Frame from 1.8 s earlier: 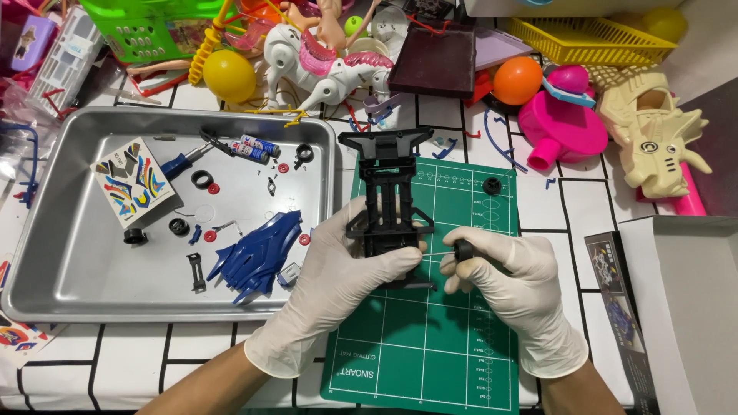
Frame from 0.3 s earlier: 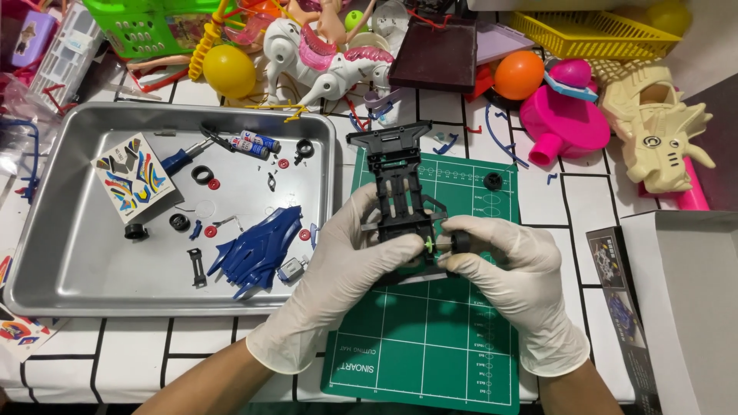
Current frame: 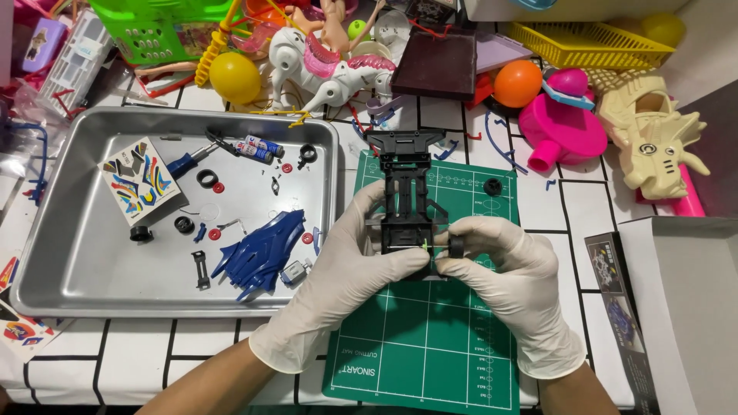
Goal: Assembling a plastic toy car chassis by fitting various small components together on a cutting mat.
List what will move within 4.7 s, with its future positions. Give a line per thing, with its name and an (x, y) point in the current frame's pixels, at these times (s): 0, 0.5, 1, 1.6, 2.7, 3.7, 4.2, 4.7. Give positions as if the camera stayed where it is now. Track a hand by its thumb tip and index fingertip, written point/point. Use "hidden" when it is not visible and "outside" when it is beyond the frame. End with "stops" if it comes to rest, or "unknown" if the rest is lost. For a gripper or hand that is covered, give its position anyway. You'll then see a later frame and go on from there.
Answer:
left hand: (423, 254)/(404, 182) (422, 251)/(406, 201) (424, 255)/(407, 204) (425, 254)/(408, 203) (422, 257)/(408, 210) (386, 224)/(408, 175) (385, 229)/(398, 186) (390, 227)/(413, 190)
right hand: (438, 265)/(452, 230) (449, 268)/(455, 232) (442, 268)/(452, 234) (441, 269)/(449, 234) (442, 268)/(451, 242) (454, 255)/(460, 229) (455, 268)/(467, 236) (453, 273)/(466, 243)

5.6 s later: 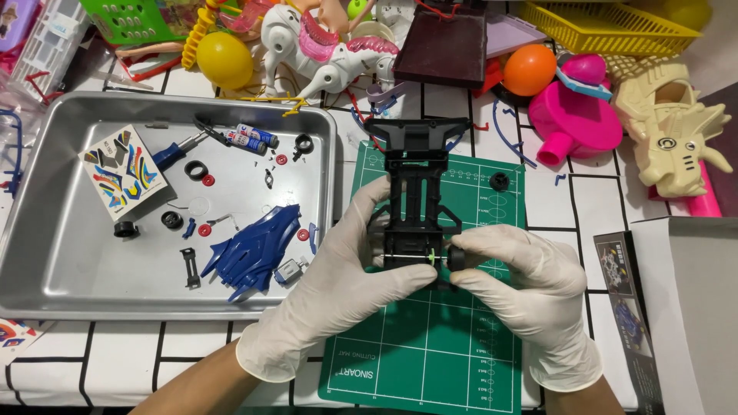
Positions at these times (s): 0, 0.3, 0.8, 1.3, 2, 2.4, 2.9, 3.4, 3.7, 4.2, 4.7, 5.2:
black toy car chassis: (415, 202) (407, 201) (411, 209) (412, 209) (414, 210) (402, 200) (403, 195) (405, 197) (416, 200) (436, 215) (442, 205) (444, 200)
black wheel with metal axle: (457, 258) (450, 256) (445, 259) (445, 258) (442, 257) (441, 249) (445, 243) (449, 238) (457, 239) hidden hidden hidden
black wheel hub: (171, 219) (171, 219) (171, 219) (171, 219) (171, 219) (171, 219) (171, 219) (171, 219) (171, 219) (171, 219) (233, 222) (313, 225)
left hand: (430, 272)/(405, 180) (426, 262)/(409, 188) (423, 264)/(413, 209) (423, 265)/(412, 207) (425, 264)/(413, 214) (423, 253)/(409, 200) (425, 262)/(414, 194) (399, 227)/(423, 203) (417, 235)/(429, 193) (417, 252)/(412, 195) (231, 212)/(249, 182) (184, 224)/(191, 214)
right hand: (451, 275)/(465, 239) (448, 273)/(460, 240) (442, 272)/(458, 249) (441, 275)/(455, 250) (438, 272)/(450, 249) (439, 272)/(453, 232) (446, 260)/(453, 226) (451, 258)/(457, 223) (440, 260)/(459, 197) (425, 263)/(433, 202) (443, 247)/(446, 193) (444, 242)/(450, 190)

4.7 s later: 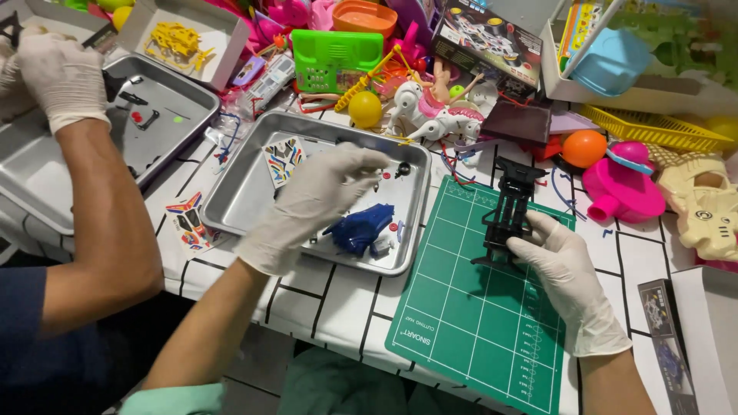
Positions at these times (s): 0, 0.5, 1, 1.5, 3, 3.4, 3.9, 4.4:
black toy car chassis: (509, 213) (511, 211) (546, 203) (569, 200) (556, 214) stops
black wheel hub: (357, 199) (417, 204) (494, 211) (503, 225) (505, 234) (502, 236) stops
left hand: (376, 177)/(394, 160) (317, 200)/(321, 195) (496, 219)/(509, 196) (499, 232)/(506, 212) (504, 241)/(509, 223) (502, 244)/(507, 226) (497, 239)/(505, 227) (496, 238)/(503, 227)
right hand: (506, 242)/(513, 208) (507, 239)/(516, 207) (534, 222)/(542, 194) (551, 218)/(557, 192) (533, 237)/(555, 192) stops

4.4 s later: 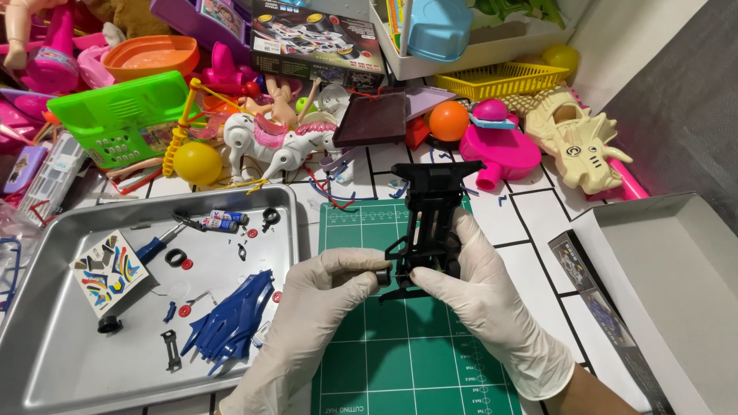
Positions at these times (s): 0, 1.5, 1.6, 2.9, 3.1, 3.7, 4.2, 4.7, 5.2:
black toy car chassis: (430, 228) (418, 244) (417, 245) (413, 236) (410, 227) (405, 224) (414, 226) (407, 225) (429, 226)
black wheel hub: (383, 277) (382, 292) (382, 293) (373, 288) (370, 283) (378, 273) (384, 266) (381, 263) (398, 274)
black rubber tire ring: (175, 257) (175, 257) (175, 257) (175, 257) (175, 257) (175, 257) (211, 248) (266, 235) (360, 266)
left hand: (376, 277)/(381, 258) (386, 297)/(374, 289) (384, 297)/(372, 289) (373, 286)/(378, 256) (364, 298)/(382, 247) (381, 273)/(370, 246) (170, 272)/(186, 249) (277, 247)/(283, 209) (355, 264)/(375, 251)
right hand: (414, 267)/(421, 199) (408, 282)/(403, 230) (407, 284)/(404, 232) (417, 286)/(403, 219) (418, 273)/(411, 204) (388, 280)/(394, 203) (401, 273)/(404, 197) (408, 265)/(414, 191) (421, 285)/(416, 193)

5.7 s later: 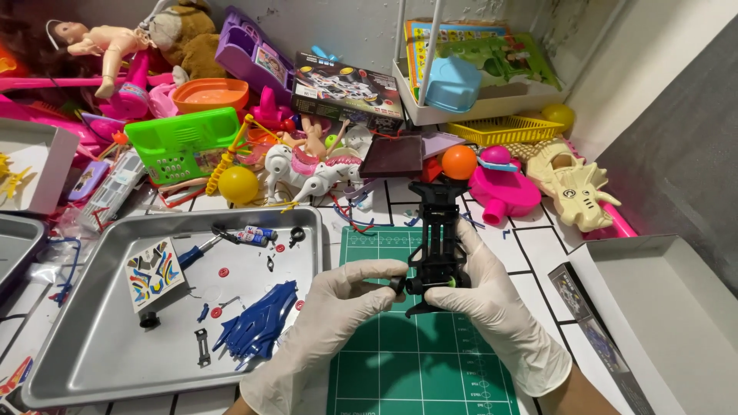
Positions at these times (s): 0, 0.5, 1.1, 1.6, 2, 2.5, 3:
black toy car chassis: (438, 244) (436, 247) (429, 257) (422, 264) (430, 256) (429, 253) (428, 231)
black wheel with metal axle: (462, 280) (457, 283) (454, 291) (448, 299) hidden hidden hidden
black rubber tire ring: (399, 285) (401, 291) (401, 303) (398, 311) (403, 300) (398, 294) (399, 271)
left hand: (395, 294)/(403, 268) (399, 301)/(401, 275) (398, 308)/(394, 291) (392, 317)/(379, 285) (401, 301)/(396, 282) (404, 308)/(393, 287) (401, 290)/(391, 263)
right hand: (427, 292)/(432, 213) (417, 294)/(422, 234) (414, 302)/(415, 251) (407, 307)/(409, 243) (410, 300)/(420, 235) (406, 296)/(414, 246) (397, 283)/(407, 232)

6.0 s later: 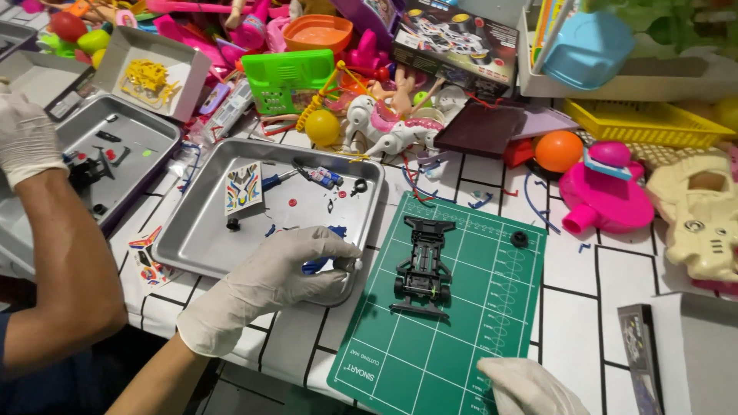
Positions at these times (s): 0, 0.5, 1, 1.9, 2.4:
black wheel with tire: (519, 239) (519, 239) (519, 239) (410, 255) (346, 265)
small silver motor: (353, 264) (367, 256) (339, 269) (293, 291) (293, 291)
left hand: (346, 279)/(361, 256) (358, 273)/(374, 249) (313, 280)/(318, 269) (236, 386)/(229, 374) (217, 406)/(212, 396)
right hand: (496, 377)/(486, 377) (514, 367)/(507, 345) (520, 321)/(526, 291) (423, 245)/(427, 238) (316, 259)/(326, 258)

